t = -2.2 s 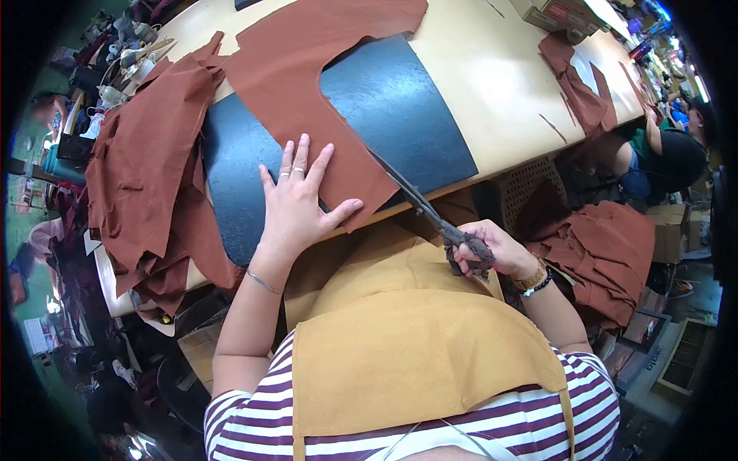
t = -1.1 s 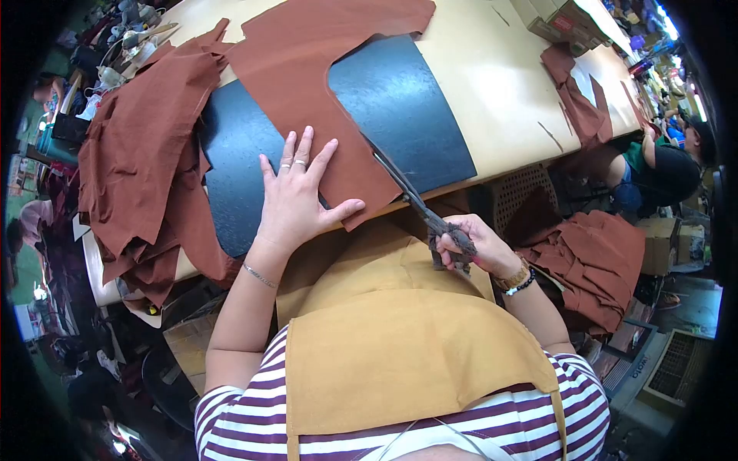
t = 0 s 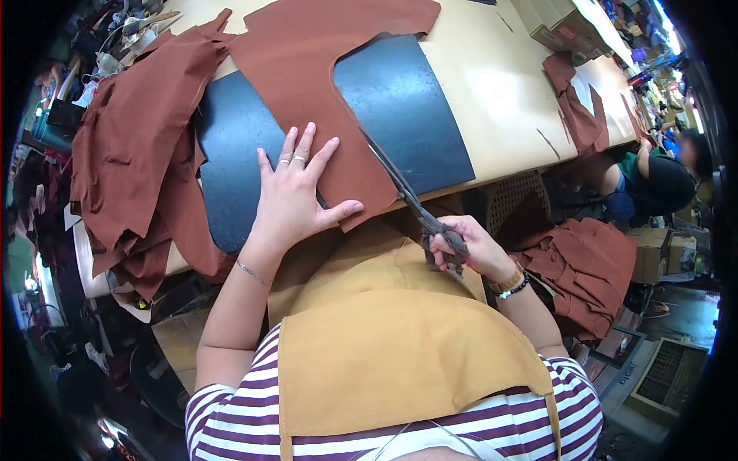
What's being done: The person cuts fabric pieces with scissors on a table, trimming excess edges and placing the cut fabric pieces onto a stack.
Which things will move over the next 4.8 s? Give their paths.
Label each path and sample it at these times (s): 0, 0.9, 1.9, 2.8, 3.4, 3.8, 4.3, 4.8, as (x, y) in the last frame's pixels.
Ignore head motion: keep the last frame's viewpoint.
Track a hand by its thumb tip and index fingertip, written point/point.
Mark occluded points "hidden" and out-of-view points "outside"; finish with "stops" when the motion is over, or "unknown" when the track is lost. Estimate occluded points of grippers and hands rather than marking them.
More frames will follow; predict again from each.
large metal scissors: (417, 207) (411, 193) (410, 192) (406, 187) (410, 197) stops
rust-brown fabric piece: hidden (305, 59) (320, 67) (333, 58) (330, 68) (329, 74) (330, 76) (333, 80)
right hand: (432, 240)/(437, 249) (424, 221)/(426, 233) (423, 218)/(427, 230) (420, 222)/(419, 232) (421, 226)/(419, 235) (424, 225)/(426, 240) (419, 227)/(415, 239) (419, 225)/(415, 237)

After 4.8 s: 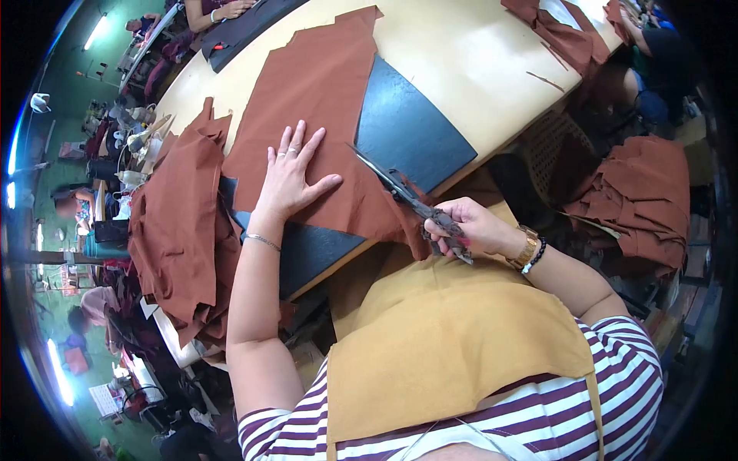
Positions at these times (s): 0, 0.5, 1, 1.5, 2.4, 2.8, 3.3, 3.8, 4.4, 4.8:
rust-brown fabric piece: (309, 127) (302, 143) (294, 151) (297, 162) hidden hidden (303, 183) stops
left hand: (337, 175)/(320, 130) (350, 186)/(318, 141) (361, 197)/(324, 158) (354, 197)/(322, 152) unknown
right hand: (428, 224)/(430, 237) (427, 223)/(429, 234) (428, 226)/(428, 233) (424, 221)/(430, 236) (424, 220)/(427, 233) (422, 219)/(423, 229) (421, 215)/(424, 228) (420, 207)/(420, 217) (424, 213)/(426, 222) (424, 209)/(429, 221)

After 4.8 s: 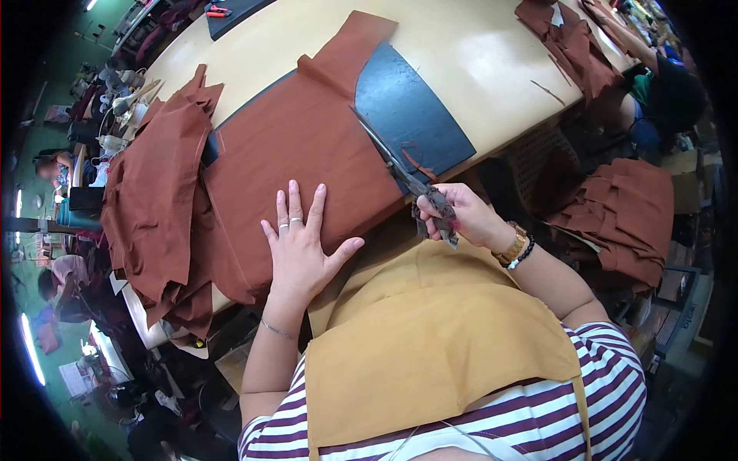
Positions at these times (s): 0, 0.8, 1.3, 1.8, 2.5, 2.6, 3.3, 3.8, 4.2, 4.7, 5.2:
large metal scissors: (408, 180) (409, 181) (412, 181) (415, 161) (441, 149) (439, 146) (441, 148) (478, 129) (475, 60) stops
rust-brown fabric piece: (297, 164) (310, 163) (310, 185) (297, 177) (262, 181) (261, 190) (222, 254) (139, 199) (200, 119) stops
rust-brown fabric piece: (620, 217) (620, 217) (620, 217) (620, 217) (620, 217) (620, 217) (620, 217) (620, 217) (620, 217) (651, 223) (661, 199)
left hand: (356, 239)/(319, 187) (350, 183)/(317, 131) (333, 157)/(314, 121) (322, 148)/(303, 89) (335, 164)/(293, 129) (335, 165)/(294, 129) (221, 168)/(229, 130) (104, 228)/(87, 238) (322, 133)/(309, 105) (338, 139)/(326, 112) (342, 139)/(328, 111)
right hand: (420, 200)/(422, 213) (419, 200)/(419, 212) (421, 200)/(423, 215) (440, 178)/(430, 202) (457, 170)/(446, 189) (458, 170)/(446, 189) (461, 169)/(450, 185) (486, 158)/(481, 169) (481, 76)/(487, 84) (614, 195)/(633, 195) (662, 172)/(665, 177)

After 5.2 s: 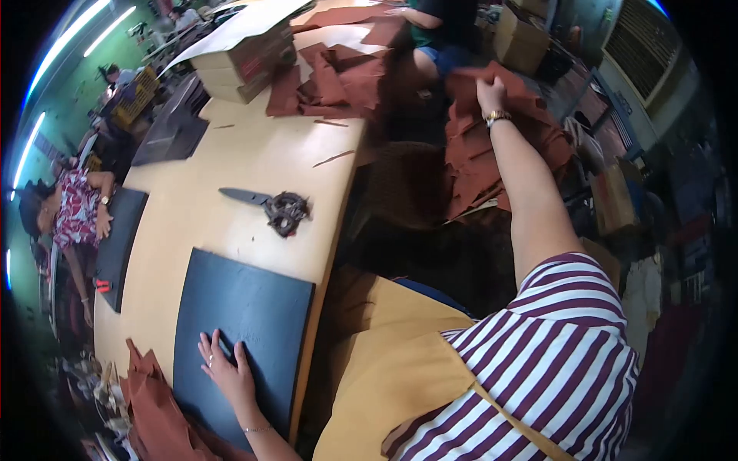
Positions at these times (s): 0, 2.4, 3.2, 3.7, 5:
rust-brown fabric piece: (496, 104) (206, 353) (200, 357) (196, 344) (233, 375)
right hand: (477, 81)/(485, 80) (272, 279)/(262, 257) (278, 279)/(266, 259) (288, 271)/(269, 244) (282, 218)/(285, 202)

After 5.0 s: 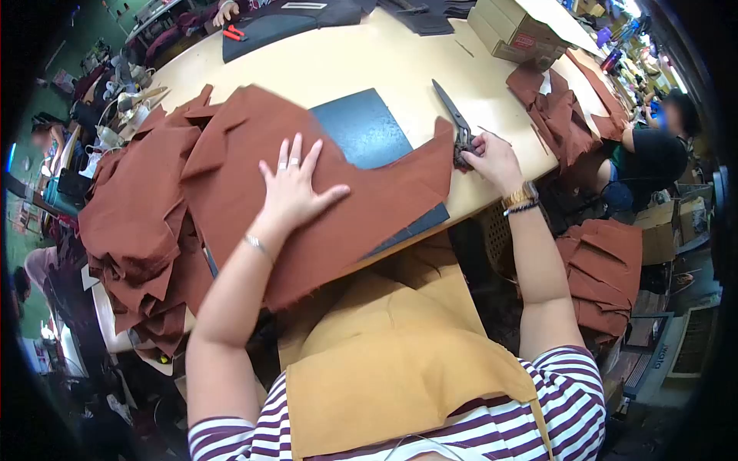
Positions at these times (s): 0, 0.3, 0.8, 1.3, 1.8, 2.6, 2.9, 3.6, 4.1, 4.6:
large metal scissors: (459, 124) (487, 147) (460, 231) (417, 241) (421, 237) (425, 243) (422, 237) (423, 235) (423, 225) (449, 179)
rust-brown fabric piece: (297, 207) (235, 174) (255, 169) (245, 172) (246, 172) (247, 173) (248, 170) (248, 168) (252, 164) (250, 155)
left hand: (342, 192)/(315, 144) (249, 163)/(235, 114) (361, 178)/(369, 156) (347, 228)/(344, 176) unknown
right hand: (467, 155)/(477, 147) (497, 159)/(493, 164) (486, 262)/(469, 272) (439, 260)/(428, 273) (437, 260)/(434, 271) (436, 273)/(437, 280) (435, 262)/(435, 271) (429, 261)/(430, 269) (429, 248)/(427, 254) (476, 186)/(450, 207)

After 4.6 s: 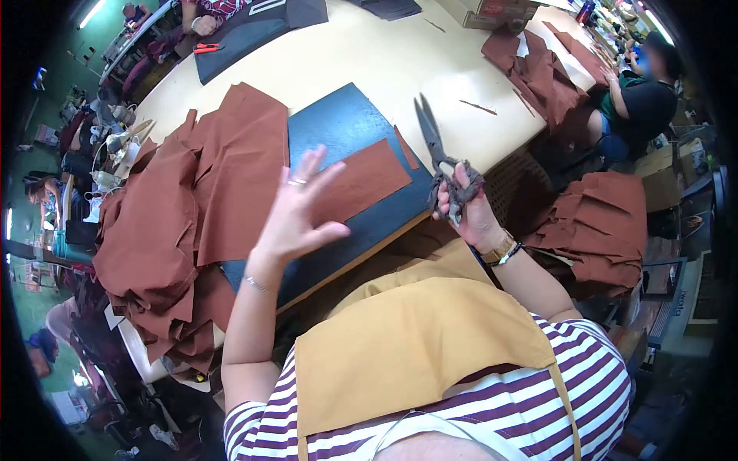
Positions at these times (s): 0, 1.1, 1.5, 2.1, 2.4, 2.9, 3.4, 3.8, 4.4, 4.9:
large metal scissors: (438, 159) (233, 173) (337, 73) (446, 176) (442, 189) (442, 211) (439, 210) (435, 210) (426, 211) (424, 210)
rust-brown fabric piece: (248, 173) (244, 156) (276, 128) (254, 146) (255, 144) (264, 144) (268, 145) (272, 147) (272, 158) hidden
right hand: (465, 162)/(444, 186) (270, 179)/(266, 156) (337, 94)/(334, 95) (462, 200)/(467, 203) (460, 208)/(467, 211) (479, 226)/(476, 230) (475, 222)/(472, 228) (468, 220)/(467, 226) (452, 223)/(457, 224) (446, 226)/(456, 224)

